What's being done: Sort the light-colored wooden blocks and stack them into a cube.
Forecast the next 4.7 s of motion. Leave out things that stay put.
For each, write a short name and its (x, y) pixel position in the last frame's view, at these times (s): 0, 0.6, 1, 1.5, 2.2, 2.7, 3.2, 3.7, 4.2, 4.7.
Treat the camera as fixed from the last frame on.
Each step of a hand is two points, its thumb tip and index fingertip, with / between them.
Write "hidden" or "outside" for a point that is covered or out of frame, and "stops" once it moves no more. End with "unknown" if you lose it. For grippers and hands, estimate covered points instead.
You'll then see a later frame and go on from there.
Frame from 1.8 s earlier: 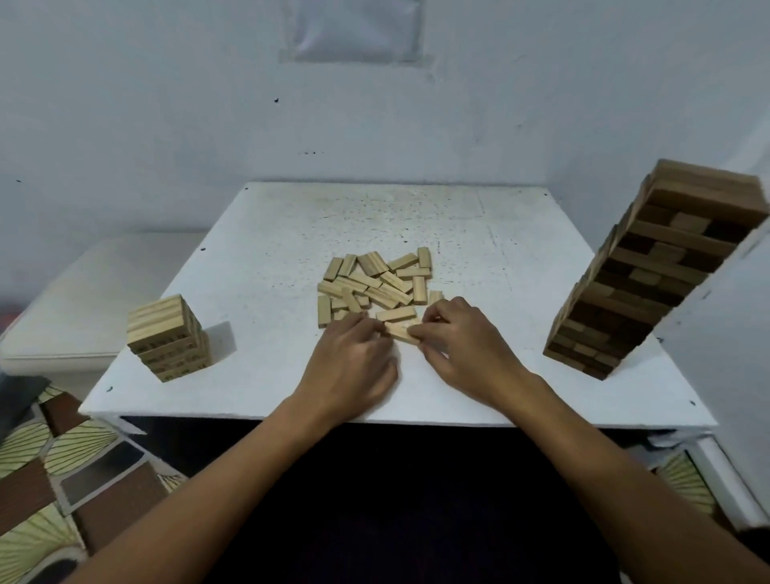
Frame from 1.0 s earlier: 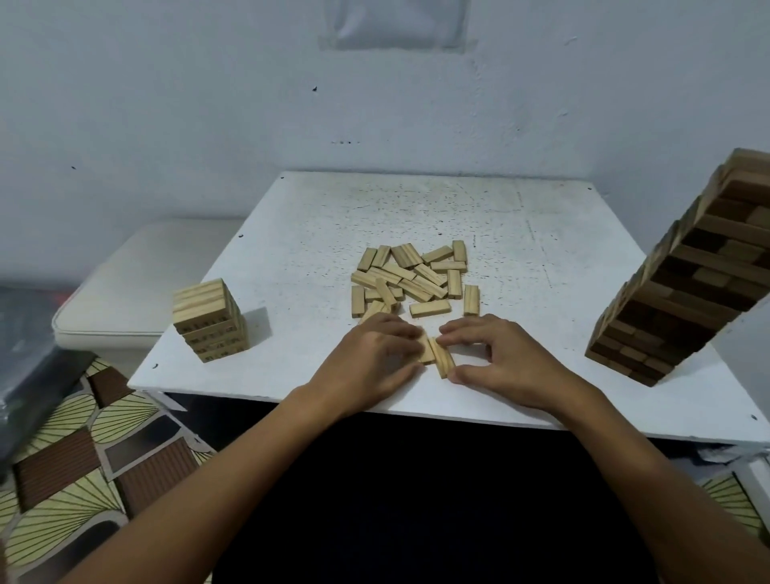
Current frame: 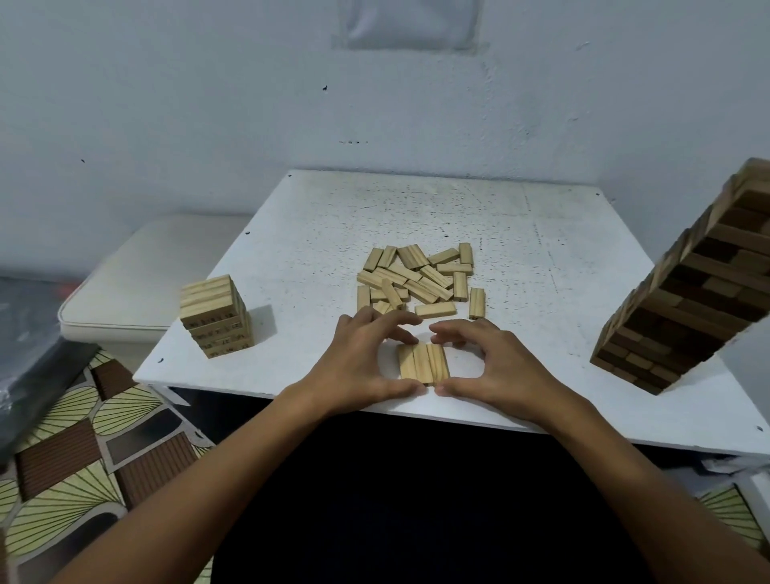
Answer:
set of three light wooden blocks: (422, 362) (420, 363) (409, 354) (266, 278) (196, 285) (198, 290) (197, 291) (196, 290) (200, 292) (204, 294)
left hand: (427, 387)/(422, 317) (420, 394)/(416, 319) (411, 380)/(396, 306) (279, 305)/(248, 230) (206, 303)/(175, 240) (206, 309)/(180, 248) (207, 310)/(182, 250) (206, 300)/(186, 246) (262, 248)/(255, 225) (397, 324)/(388, 334)
right hand: (432, 391)/(425, 326) (423, 390)/(416, 323) (419, 380)/(406, 317) (283, 304)/(267, 238) (213, 302)/(198, 250) (214, 304)/(197, 253) (212, 307)/(196, 253) (208, 292)/(197, 251) (282, 250)/(280, 226) (444, 314)/(434, 296)

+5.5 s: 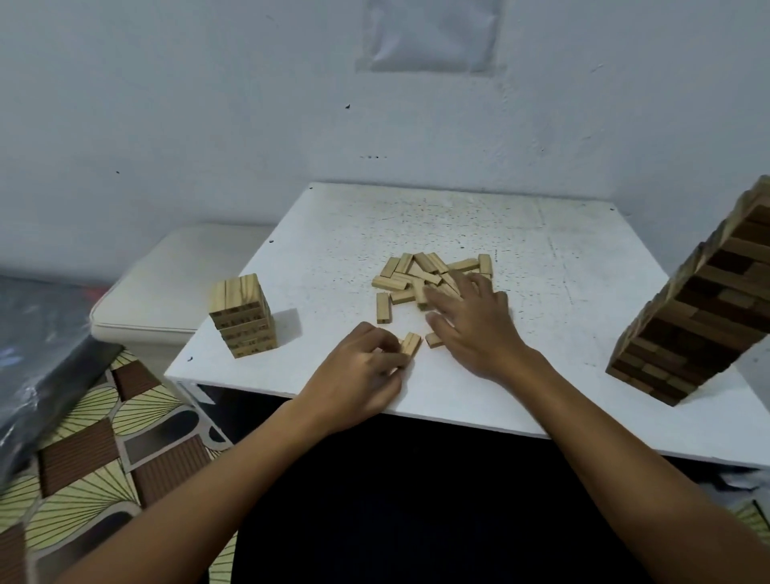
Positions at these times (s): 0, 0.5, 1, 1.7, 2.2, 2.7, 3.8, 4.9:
set of three light wooden blocks: (411, 344) (411, 352) (418, 357) (420, 358) (419, 357) (419, 358) (418, 356) (320, 279)
left hand: (408, 366)/(410, 363) (407, 378)/(413, 328) (420, 380)/(420, 328) (420, 370)/(415, 362) (404, 372)/(423, 335) (372, 298)/(393, 285) (406, 376)/(402, 307) (308, 301)/(293, 244)
right hand: (430, 311)/(424, 284) (444, 349)/(433, 333) (435, 373)/(422, 337) (425, 378)/(421, 352) (435, 375)/(424, 362) (478, 314)/(471, 281) (432, 380)/(430, 306) (339, 304)/(337, 231)

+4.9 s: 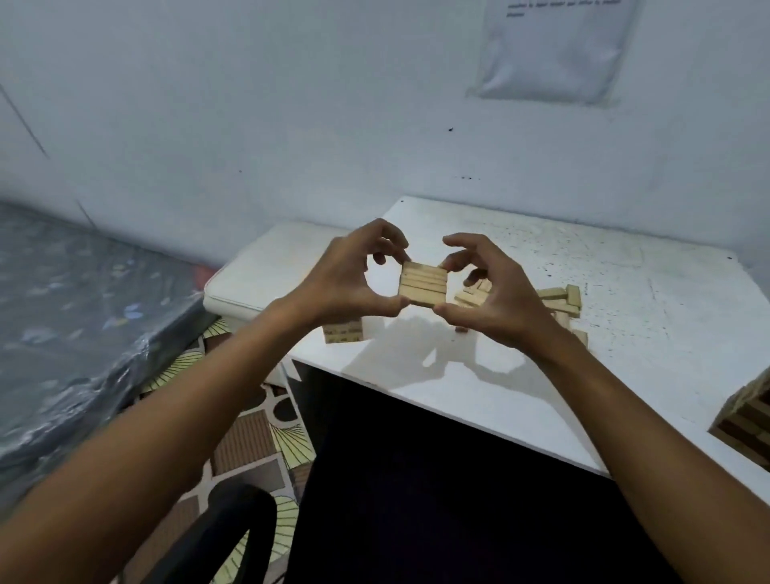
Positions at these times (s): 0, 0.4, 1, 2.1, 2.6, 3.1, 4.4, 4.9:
set of three light wooden blocks: (422, 284) (339, 264) (334, 278) (334, 278) (340, 279) stops
set of three light wooden blocks: hidden hidden hidden hidden hidden (533, 321) (507, 378) (509, 376)
left hand: (410, 302)/(403, 250) (328, 281)/(315, 240) (325, 291)/(314, 258) (328, 285)/(322, 259) (440, 273)/(443, 240) (517, 352)/(517, 308) (519, 399)/(513, 354) (512, 409)/(514, 338)
right hand: (435, 309)/(442, 244) (356, 281)/(353, 225) (353, 292)/(346, 237) (349, 287)/(346, 232) (461, 259)/(451, 238) (552, 348)/(552, 313) (526, 400)/(514, 358) (521, 405)/(525, 333)

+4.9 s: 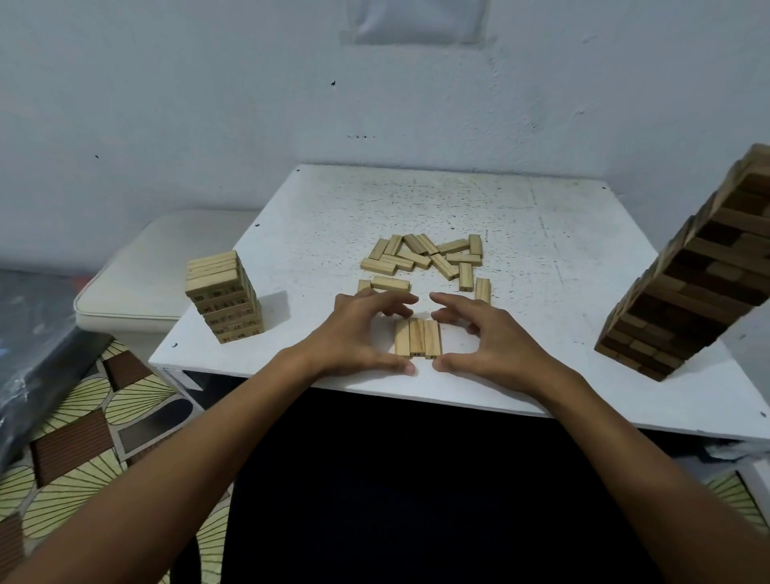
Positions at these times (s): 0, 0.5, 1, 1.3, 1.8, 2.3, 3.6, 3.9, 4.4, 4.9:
set of three light wooden blocks: (417, 337) (418, 337) (416, 330) (382, 292) (263, 254) (204, 260) (205, 265) stops
left hand: (421, 371)/(418, 298) (419, 361)/(420, 297) (414, 350)/(415, 292) (382, 316)/(381, 256) (262, 276)/(256, 217) (207, 280)/(197, 228) (209, 285)/(197, 237) (209, 284)/(197, 237) (197, 255)/(194, 232) (130, 265)/(179, 261)
right hand: (432, 363)/(428, 291) (432, 359)/(430, 290) (427, 353)/(424, 288) (396, 315)/(391, 250) (282, 274)/(267, 210) (226, 274)/(208, 217) (223, 280)/(211, 225) (223, 282)/(211, 224) (218, 271)/(209, 222) (260, 222)/(256, 236)

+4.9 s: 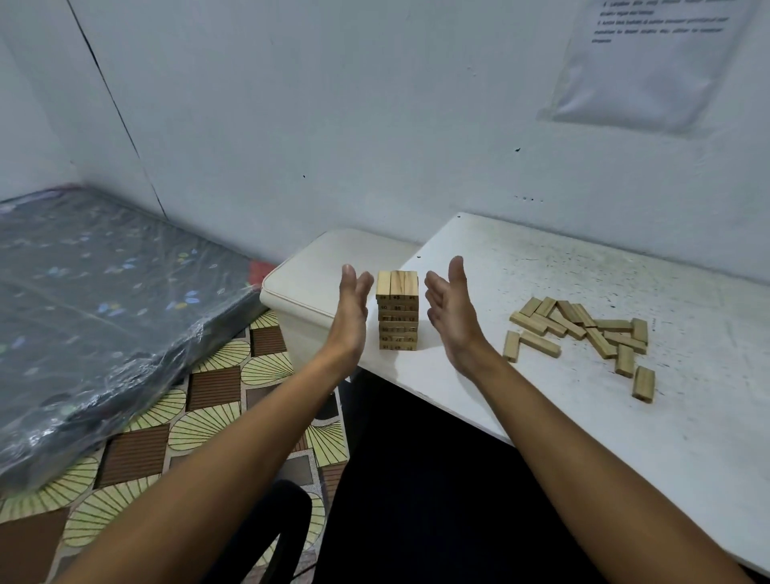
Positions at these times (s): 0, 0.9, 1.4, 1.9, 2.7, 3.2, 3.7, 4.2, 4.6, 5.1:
left hand: (347, 269)/(368, 273) (356, 265)/(410, 275) (361, 265)/(413, 278) (350, 255)/(373, 264) (346, 266)/(372, 272) (351, 281)/(405, 289) (355, 283)/(409, 292) (397, 249)/(385, 222) (551, 342)/(545, 302) (580, 387)/(565, 343)
right hand: (453, 260)/(432, 268) (441, 264)/(387, 286) (439, 264)/(380, 284) (441, 270)/(398, 293) (448, 266)/(391, 279) (445, 271)/(403, 289) (442, 284)/(384, 295) (467, 265)/(475, 259) (558, 319)/(563, 300) (605, 386)/(619, 356)

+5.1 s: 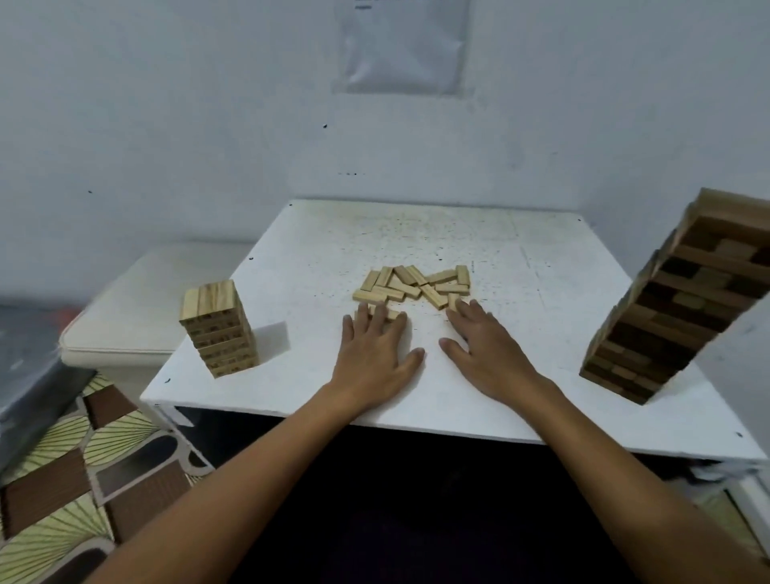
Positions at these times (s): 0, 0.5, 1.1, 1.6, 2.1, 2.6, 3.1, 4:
set of three light wooden blocks: hidden (417, 342) (433, 361) (426, 371) stops
left hand: (422, 344)/(404, 306) (423, 368)/(423, 350) (435, 371)/(431, 342) (423, 389)/(423, 374) (433, 390)/(429, 369) (420, 348)/(428, 320) (375, 309)/(395, 296) (421, 388)/(415, 333)
right hand: (442, 336)/(448, 304) (428, 373)/(416, 340) (446, 383)/(437, 358) (441, 384)/(428, 364) (441, 385)/(432, 377) (446, 342)/(437, 334) (473, 324)/(462, 297) (443, 395)/(434, 344)

